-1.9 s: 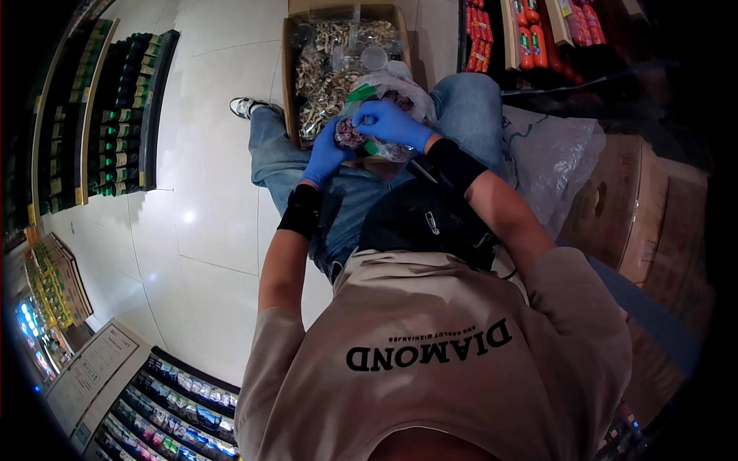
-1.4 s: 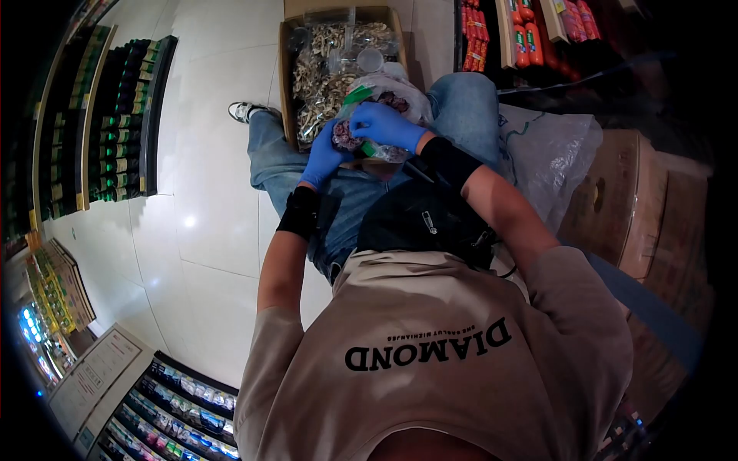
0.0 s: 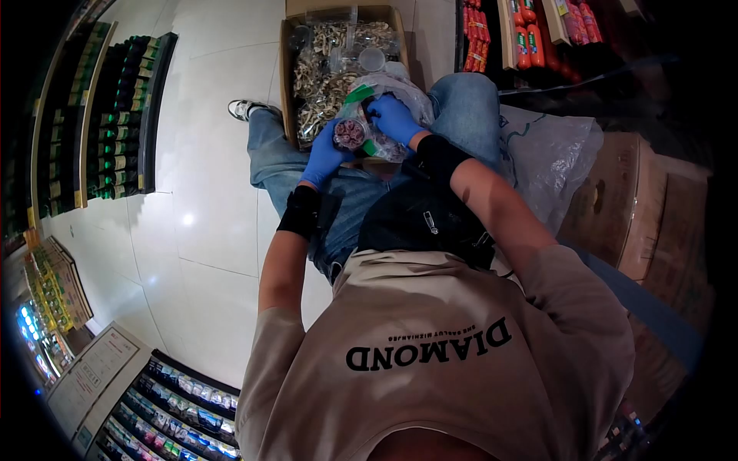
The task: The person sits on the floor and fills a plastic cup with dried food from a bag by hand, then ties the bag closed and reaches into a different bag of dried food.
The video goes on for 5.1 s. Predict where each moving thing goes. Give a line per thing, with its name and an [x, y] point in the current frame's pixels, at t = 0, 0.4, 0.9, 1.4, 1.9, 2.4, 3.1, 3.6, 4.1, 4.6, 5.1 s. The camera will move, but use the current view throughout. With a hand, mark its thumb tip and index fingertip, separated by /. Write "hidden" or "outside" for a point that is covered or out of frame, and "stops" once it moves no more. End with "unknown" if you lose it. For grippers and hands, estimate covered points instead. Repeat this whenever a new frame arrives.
translucent round lid: [371, 59] [371, 59] [371, 59] [371, 59] [371, 59] [371, 59] [371, 59] [371, 59] [369, 57] [367, 42] [357, 105]
right hand: [373, 116]/[369, 109] [369, 115]/[365, 108] [358, 118]/[353, 109] [356, 131]/[350, 125] [354, 137]/[353, 128] [354, 139]/[350, 132] [356, 94]/[354, 86] [361, 61]/[376, 38] [359, 62]/[376, 40] [356, 47]/[380, 24] [356, 114]/[353, 88]

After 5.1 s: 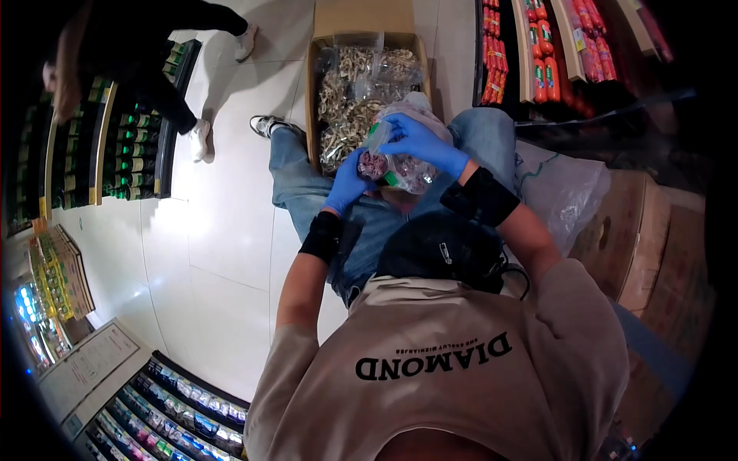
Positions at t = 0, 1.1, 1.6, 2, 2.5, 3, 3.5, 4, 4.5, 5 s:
translucent round lid: [383, 137] [372, 157] [374, 162] [373, 168] [371, 173] [374, 165] stops
right hand: [382, 147]/[380, 119] [378, 171]/[374, 137] [380, 176]/[371, 143] [380, 178]/[369, 149] [380, 184]/[369, 155] [375, 180]/[371, 147] [371, 175]/[373, 143] [375, 178]/[375, 150] stops

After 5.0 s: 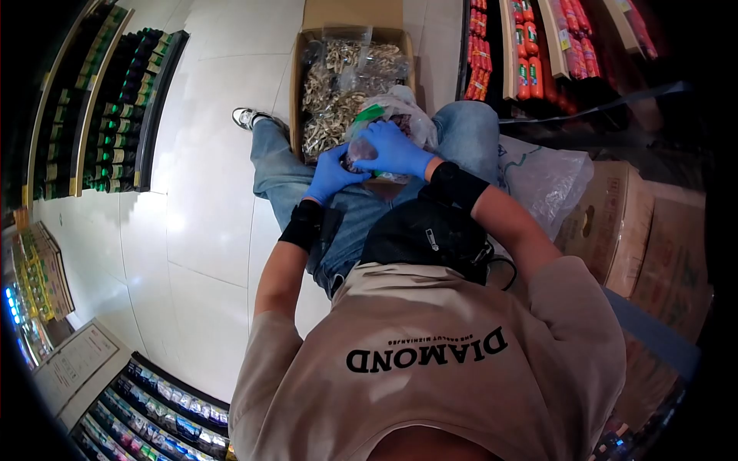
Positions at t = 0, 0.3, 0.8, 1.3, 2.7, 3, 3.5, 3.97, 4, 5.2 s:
clear plastic jar: [356, 157] [356, 157] [369, 143] [588, 190] hidden hidden hidden hidden hidden hidden
translucent round lid: [362, 150] [362, 150] [378, 137] [620, 205] hidden hidden hidden hidden hidden hidden
clear plastic jar: hidden hidden hidden hidden hidden hidden [385, 63] [347, 75] [345, 75] [356, 118]
left hand: [369, 172]/[360, 146] [368, 171]/[361, 148] [387, 163]/[373, 124] [531, 210]/[559, 186] [518, 187]/[541, 189] [521, 184]/[545, 180] [430, 125]/[439, 111] [345, 150]/[356, 147] [341, 151]/[352, 148] [326, 143]/[305, 121]
right hand: [358, 165]/[364, 136] [357, 162]/[365, 137] [375, 153]/[377, 116] [600, 199]/[619, 187] [525, 160]/[536, 154] [566, 157]/[567, 153] [429, 69]/[425, 57] [352, 81]/[340, 69] [352, 82]/[337, 70] [356, 131]/[360, 96]

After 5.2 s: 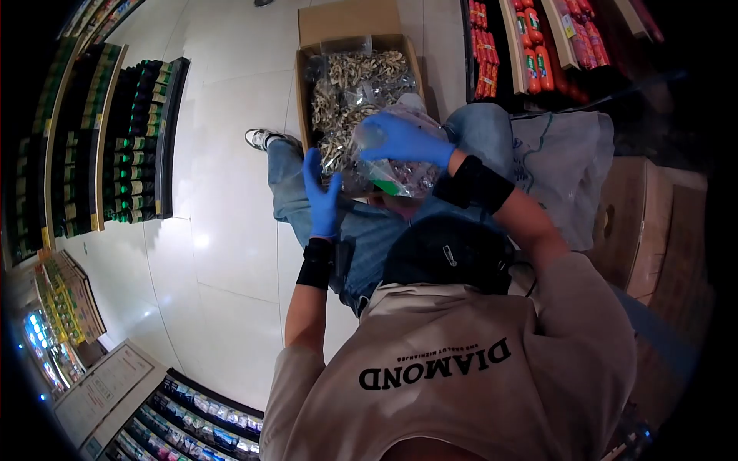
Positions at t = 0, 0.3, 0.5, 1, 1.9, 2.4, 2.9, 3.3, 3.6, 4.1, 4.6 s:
clear plastic jar: [364, 143] [359, 173] [361, 175] [351, 175] [345, 163] [350, 163] [349, 163] [348, 160] [349, 162] [354, 168] [373, 177]
translucent round lid: [370, 135] [370, 162] [372, 164] [397, 107] [411, 84] [385, 72] [342, 100] [344, 97] [347, 94] [353, 99] [353, 99]
left hand: [338, 169]/[315, 148] [375, 186]/[352, 153] [375, 189]/[359, 157] [364, 186]/[360, 165] [365, 177]/[340, 149] [367, 178]/[345, 150] [364, 177]/[342, 149] [364, 176]/[342, 150] [366, 178]/[346, 151] [367, 182]/[347, 152] [375, 191]/[363, 155]
right hand: [367, 156]/[366, 117] [364, 175]/[364, 146] [372, 179]/[364, 149] [397, 126]/[387, 83] [403, 91]/[415, 69] [385, 83]/[387, 58] [348, 107]/[337, 90] [353, 103]/[342, 85] [351, 98]/[339, 75] [391, 119]/[388, 118] [408, 148]/[396, 146]

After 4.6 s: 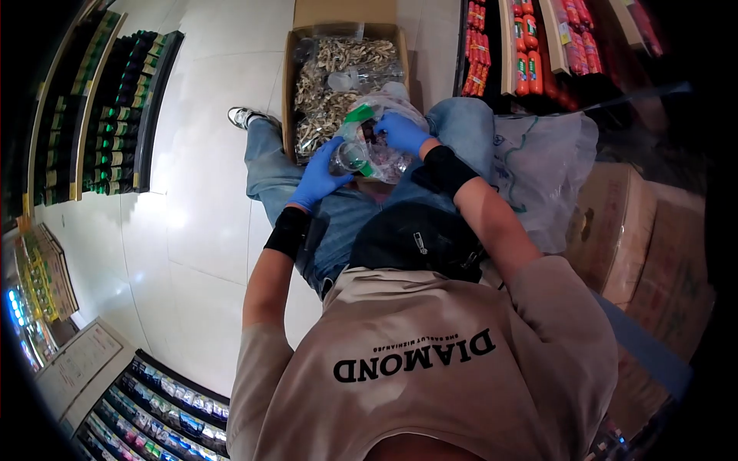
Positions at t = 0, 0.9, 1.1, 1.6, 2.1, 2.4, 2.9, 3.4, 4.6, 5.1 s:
clear plastic jar: [348, 158] [351, 154] [349, 152] [332, 145] [331, 140] [330, 142] [353, 160] [353, 167] [351, 161] [350, 159]
clear and green bag of dried fruit: [384, 136] [384, 136] [383, 135] [367, 125] [366, 123] [368, 124] [379, 126] [382, 129] stops
left hand: [349, 173]/[341, 136] [357, 173]/[344, 136] [358, 169]/[344, 133] [346, 158]/[325, 127] [345, 155]/[323, 125] [345, 156]/[325, 126] [360, 176]/[352, 135] [357, 181]/[354, 144] [358, 176]/[350, 136] [358, 176]/[348, 136]
right hand: [387, 134]/[375, 132] [378, 139]/[381, 131] [398, 156]/[399, 150] [396, 124]/[393, 121] [395, 119]/[392, 118] [394, 123]/[391, 122] [391, 155]/[391, 148] [403, 129]/[395, 94] [387, 143]/[380, 137] [356, 155]/[351, 144]

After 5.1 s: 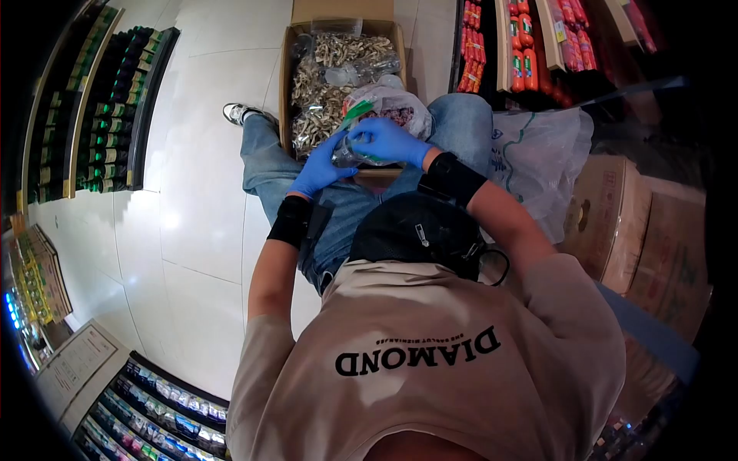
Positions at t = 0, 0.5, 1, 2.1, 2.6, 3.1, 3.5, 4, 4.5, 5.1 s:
right hand: [355, 147]/[350, 137] [386, 131]/[384, 122] [384, 126]/[383, 121] [385, 121]/[380, 113] [390, 117]/[387, 109] [393, 122]/[392, 120] [393, 124]/[396, 121] [355, 142]/[351, 136] [391, 129]/[392, 122] [360, 148]/[361, 142]

